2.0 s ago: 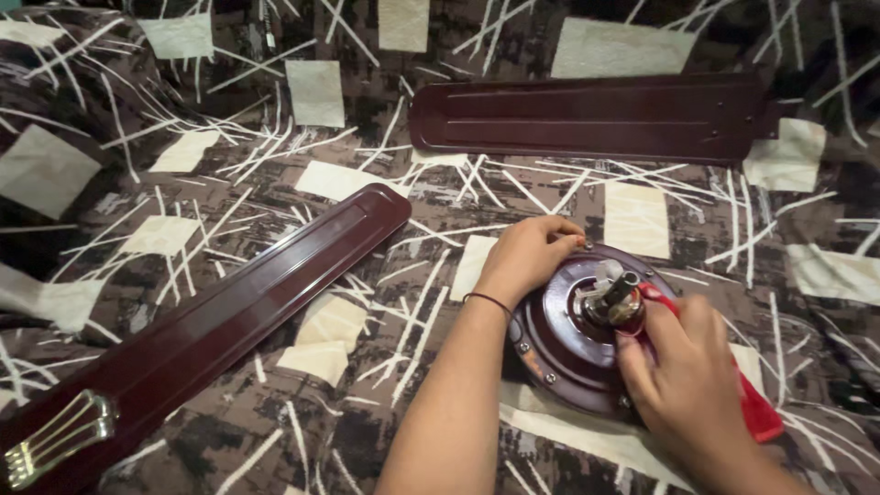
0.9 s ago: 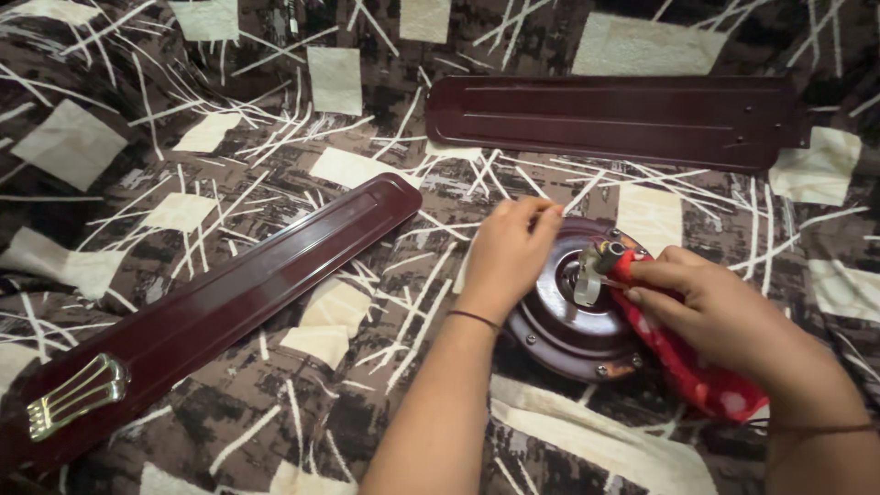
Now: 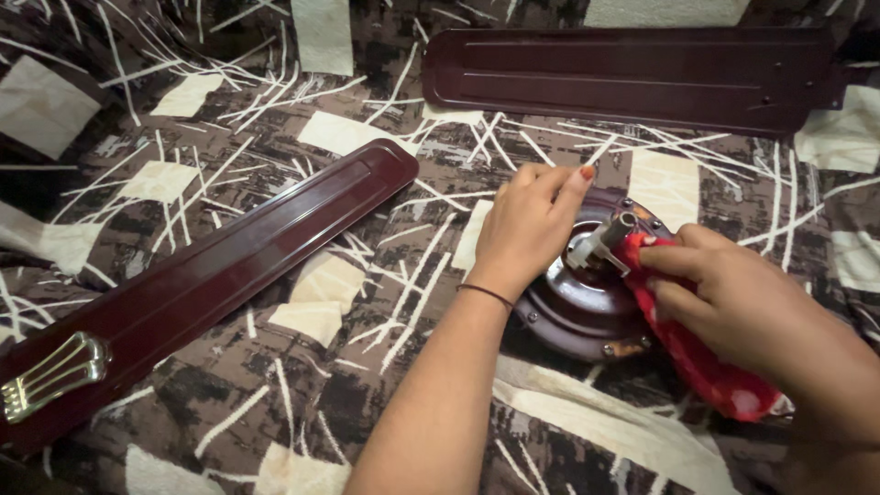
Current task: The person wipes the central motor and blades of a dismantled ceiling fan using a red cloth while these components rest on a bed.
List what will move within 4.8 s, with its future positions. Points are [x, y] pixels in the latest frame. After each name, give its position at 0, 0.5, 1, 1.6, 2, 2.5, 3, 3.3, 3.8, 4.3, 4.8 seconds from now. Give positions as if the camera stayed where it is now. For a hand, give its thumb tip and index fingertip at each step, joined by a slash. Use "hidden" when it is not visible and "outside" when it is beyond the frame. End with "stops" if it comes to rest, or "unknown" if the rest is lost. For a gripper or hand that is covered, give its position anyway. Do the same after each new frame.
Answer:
red patterned cloth: [698, 355] [697, 358] [702, 360] [671, 376] [673, 373] [685, 365] [667, 382] [695, 370] [691, 360] [686, 384] [687, 387]
left hand: [580, 179]/[579, 177] [654, 213]/[661, 209] [653, 211]/[648, 208] [624, 188]/[648, 192] [566, 149]/[577, 151] [568, 178]/[567, 180] [572, 183]/[571, 184] [579, 187]/[574, 186] [582, 187]/[579, 186] stops
right hand: [656, 288]/[638, 262] [648, 278]/[641, 261] [654, 287]/[636, 260] [610, 295]/[596, 269] [640, 303]/[627, 274] [653, 271]/[635, 249] [645, 317]/[610, 290] [671, 276]/[642, 260] [671, 261]/[647, 242] [651, 315]/[650, 297] [642, 324]/[644, 310]

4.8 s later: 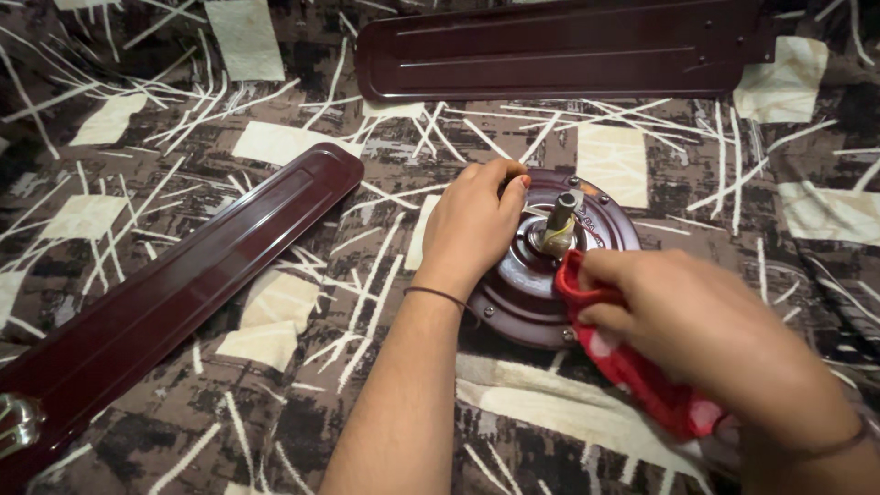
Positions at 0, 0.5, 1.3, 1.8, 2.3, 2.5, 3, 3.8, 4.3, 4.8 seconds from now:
red patterned cloth: [639, 368] [654, 374] [672, 351] [680, 343] [668, 363] [664, 364] [685, 337] [676, 324] [683, 318] [675, 285]
left hand: [520, 178]/[519, 175] [520, 180]/[518, 176] [520, 177]/[518, 173] [519, 179]/[518, 175] [517, 181]/[516, 176] [518, 181]/[516, 178] [519, 179]/[516, 176] [521, 180]/[517, 178] [519, 182]/[516, 178] [500, 137]/[512, 135]
right hand: [588, 310]/[592, 294] [601, 311]/[614, 294] [624, 300]/[635, 292] [627, 277]/[639, 267] [614, 301]/[620, 278] [613, 304]/[622, 282] [643, 263]/[661, 246] [649, 237]/[630, 212] [656, 242]/[633, 209] [693, 243]/[664, 215]

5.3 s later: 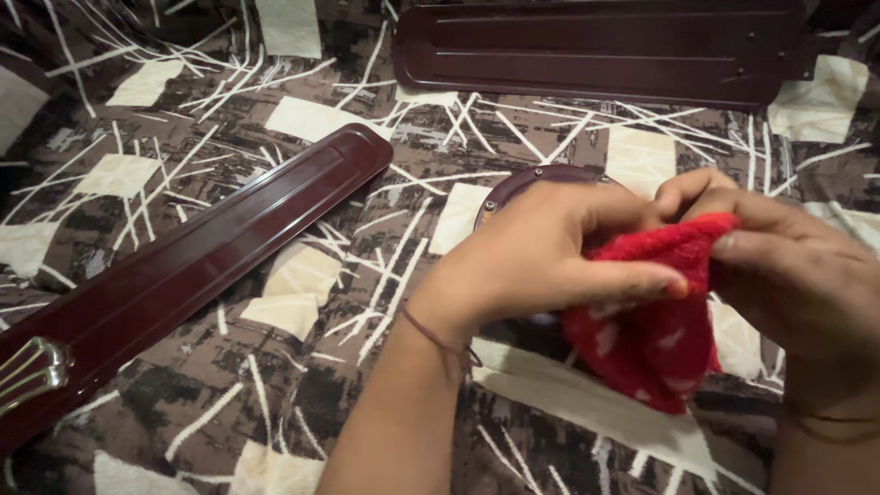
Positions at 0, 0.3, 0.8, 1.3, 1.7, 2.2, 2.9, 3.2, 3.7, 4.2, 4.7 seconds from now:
red patterned cloth: [646, 313] [616, 292] [444, 330] [462, 333] [477, 329] [476, 344] [460, 318] [474, 343] [429, 294] [435, 289] [446, 286]
round maroon fan motor: [557, 199] [557, 199] [564, 253] [608, 265] [610, 262] [607, 264] [607, 265] [607, 265] [614, 269] [615, 266] [634, 266]
left hand: [678, 284]/[666, 262] [546, 139]/[591, 150] [487, 213]/[469, 190] [529, 237]/[523, 209] [526, 216]/[546, 211] [524, 222]/[540, 219] [535, 211]/[546, 210] [515, 236]/[530, 238] [548, 231]/[569, 223] [562, 211]/[584, 205] [578, 230]/[589, 232]
right hand: [710, 245]/[672, 253] [645, 242]/[599, 232] [578, 212]/[574, 167] [647, 212]/[617, 189] [632, 222]/[604, 207] [629, 220]/[604, 202] [624, 220]/[602, 200] [626, 221]/[604, 201] [623, 223]/[601, 203] [631, 220]/[607, 195] [651, 193]/[641, 169]

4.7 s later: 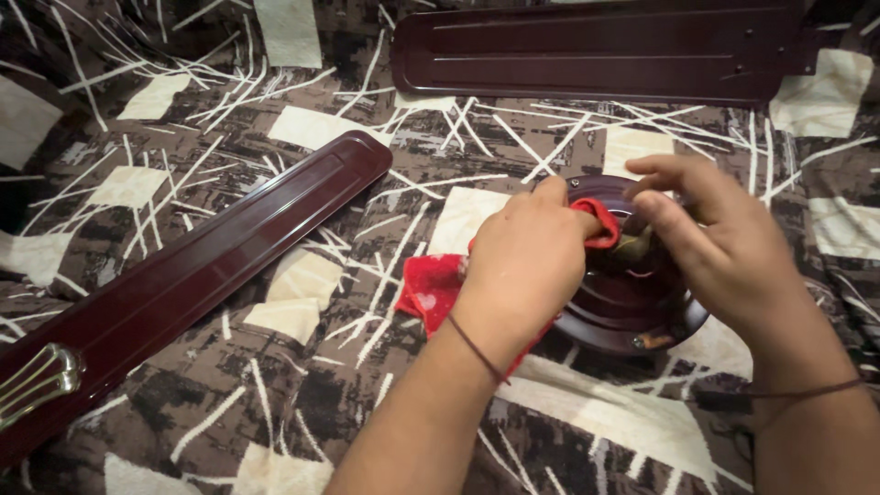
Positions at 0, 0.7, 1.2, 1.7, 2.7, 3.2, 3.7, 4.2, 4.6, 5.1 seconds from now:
left hand: [573, 233]/[586, 235] [587, 244]/[603, 241] [594, 242]/[590, 242] [597, 250]/[582, 259] [583, 251]/[602, 246] [589, 239]/[608, 233] [598, 236]/[604, 236] [592, 253]/[600, 255] [589, 253]/[607, 250] [588, 263]/[586, 265]
right hand: [646, 195]/[636, 171] [626, 217]/[614, 194] [624, 218]/[611, 199] [622, 219]/[614, 195] [699, 171]/[674, 175] [669, 216]/[662, 184] stops

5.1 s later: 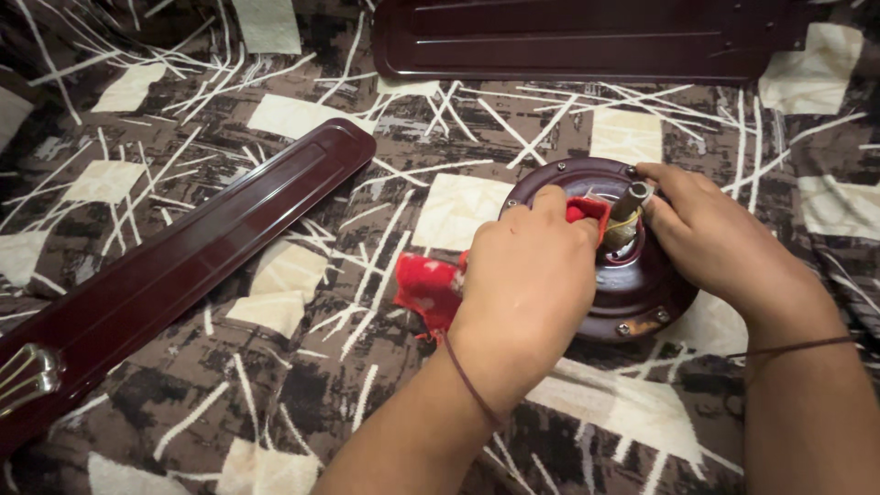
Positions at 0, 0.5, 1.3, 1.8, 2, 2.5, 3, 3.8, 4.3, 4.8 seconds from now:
red patterned cloth: [432, 289] [435, 291] [604, 284] [819, 312] [706, 326] [703, 341] [693, 351] [728, 324] [702, 370] [720, 358]
round maroon fan motor: [616, 253] [616, 253] [604, 247] [604, 247] [604, 247] [595, 250] [589, 252] [600, 264] stops
left hand: [569, 248]/[568, 251] [573, 234]/[575, 233] [630, 201]/[646, 174] [597, 137]/[611, 136] [544, 125]/[551, 110] [571, 191]/[564, 146] [571, 192]/[569, 158] [560, 192]/[529, 183] [566, 191]/[549, 168] [566, 192]/[549, 172]
right hand: [650, 200]/[646, 168] [650, 199]/[645, 168] [705, 189]/[648, 186] [737, 190]/[720, 181] [668, 249]/[661, 225] [663, 254]/[662, 229] [645, 279]/[626, 261] [697, 214]/[697, 194] [647, 302]/[666, 292] [677, 285]/[703, 280]

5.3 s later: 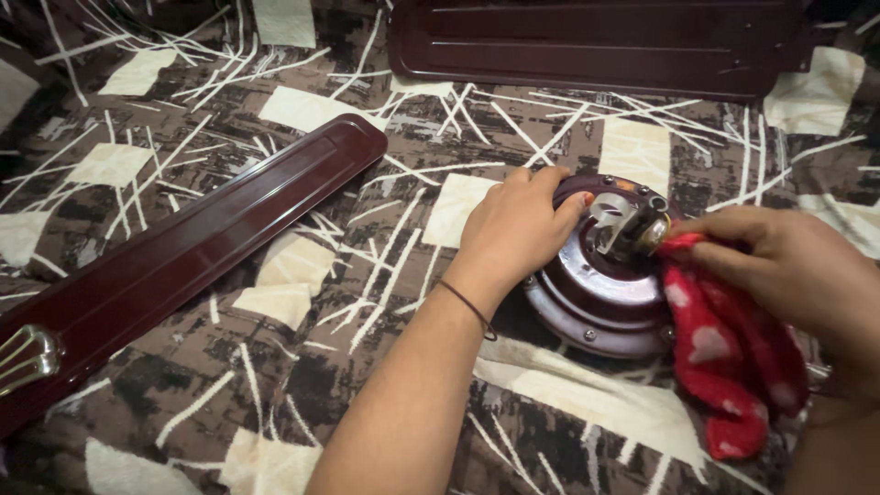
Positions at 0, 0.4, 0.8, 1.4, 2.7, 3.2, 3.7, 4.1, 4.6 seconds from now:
red patterned cloth: [726, 346] [673, 369] [705, 373] [740, 334] [736, 317] [740, 317] [765, 348] [754, 353] [584, 297]
right hand: [691, 252]/[678, 239] [635, 306]/[635, 289] [670, 285]/[659, 271] [707, 247]/[713, 228] [717, 227]/[724, 204] [734, 225]/[740, 208] [727, 269]/[724, 243] [707, 272]/[707, 245] [584, 324]/[578, 288]

